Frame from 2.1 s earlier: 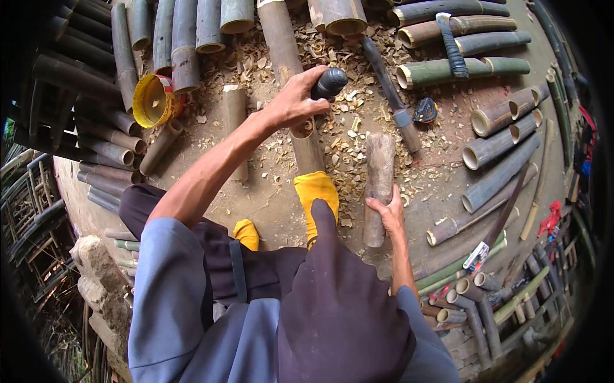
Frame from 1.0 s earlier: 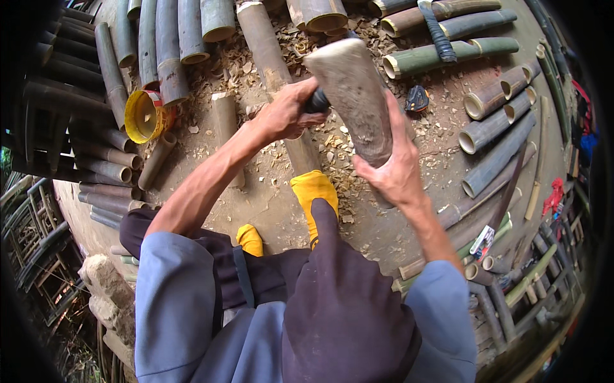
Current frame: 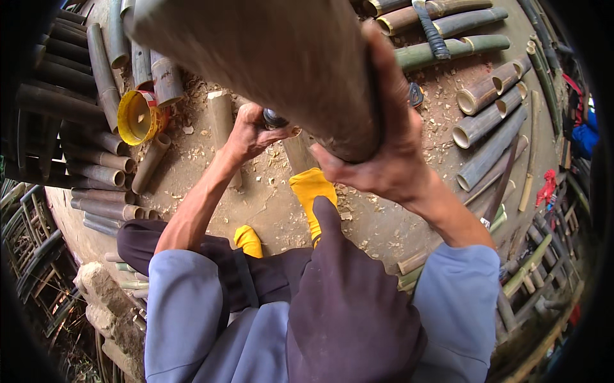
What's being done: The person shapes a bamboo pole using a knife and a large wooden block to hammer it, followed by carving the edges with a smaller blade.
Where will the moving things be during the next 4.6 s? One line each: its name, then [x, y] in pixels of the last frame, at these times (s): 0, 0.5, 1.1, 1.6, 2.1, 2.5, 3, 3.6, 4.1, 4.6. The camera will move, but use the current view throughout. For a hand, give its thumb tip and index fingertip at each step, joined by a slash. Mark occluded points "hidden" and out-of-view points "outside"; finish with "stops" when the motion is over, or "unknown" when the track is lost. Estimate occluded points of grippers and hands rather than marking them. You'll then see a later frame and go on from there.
thick wooden mallet block: [288, 67] [257, 107] [261, 108] [401, 111] [372, 127] [316, 94] [267, 114] [388, 153] [363, 141] [243, 118]
black-handled carving knife: [274, 119] hidden hidden [328, 129] [326, 133] [305, 131] [278, 129] [246, 127] [255, 125] hidden
left hand: [288, 132]/[285, 111] [273, 134]/[268, 112] [274, 114]/[263, 93] [346, 131]/[342, 112] [334, 135]/[331, 113] [301, 135]/[301, 119] [296, 121]/[291, 106] [250, 119]/[231, 113] [266, 118]/[255, 109] [278, 117]/[254, 103]
right hand: [322, 145]/[326, 41] [317, 128]/[255, 77] [315, 134]/[270, 77] [396, 146]/[425, 88] [377, 183]/[411, 110] [347, 183]/[365, 99] [329, 145]/[281, 93] [374, 188]/[409, 132] [364, 184]/[384, 115] [300, 109]/[224, 105]

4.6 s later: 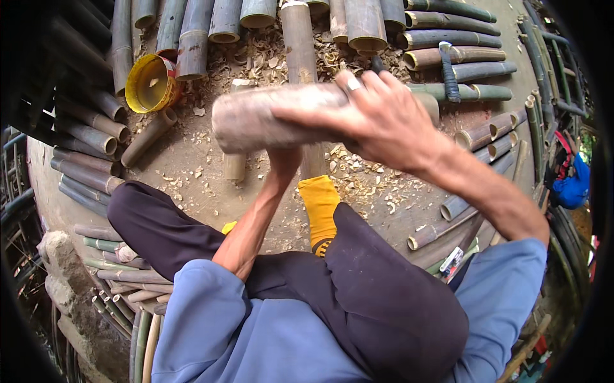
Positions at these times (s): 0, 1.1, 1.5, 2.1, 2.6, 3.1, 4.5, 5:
thick wooden mallet block: [302, 115] [400, 112] [417, 134] [382, 174] [369, 162] [262, 105] [387, 138] [377, 188]
black-handled carving knife: hidden [334, 131] [346, 132] [268, 146] [262, 134] hidden [287, 119] [319, 110]
left hand: [306, 122]/[287, 102] [357, 131]/[355, 116] [365, 134]/[368, 119] [285, 160]/[278, 139] [286, 151]/[285, 130] [323, 145]/[309, 104] [299, 121]/[288, 111] [316, 124]/[307, 109]
right hand: [351, 122]/[294, 97] [402, 160]/[437, 93] [392, 177]/[444, 125] [368, 206]/[407, 165] [361, 201]/[399, 148] [354, 157]/[299, 87] [383, 180]/[408, 120] [373, 215]/[398, 181]

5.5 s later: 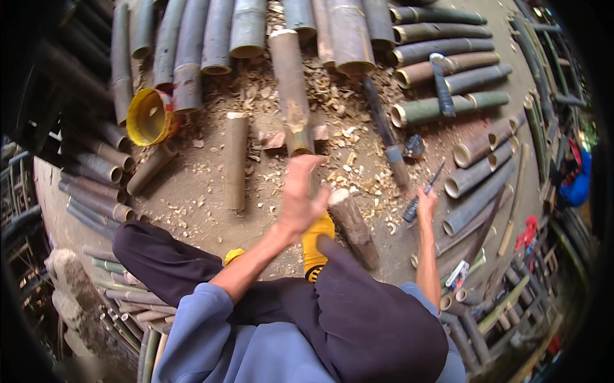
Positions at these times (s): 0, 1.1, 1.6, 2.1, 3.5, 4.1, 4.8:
black-handled carving knife: [421, 197] [431, 209] [431, 209] [431, 209] [431, 209] [439, 204] [291, 197]
notched brown bamboo pole: [298, 132] [297, 154] [119, 95] [195, 235] [299, 178] [303, 189] [303, 189]
left hand: [329, 191]/[327, 164] [311, 169]/[302, 154] [46, 171]/[38, 127] [187, 241]/[227, 215] [306, 223]/[306, 204] [323, 234]/[331, 224] [299, 176]/[289, 160]

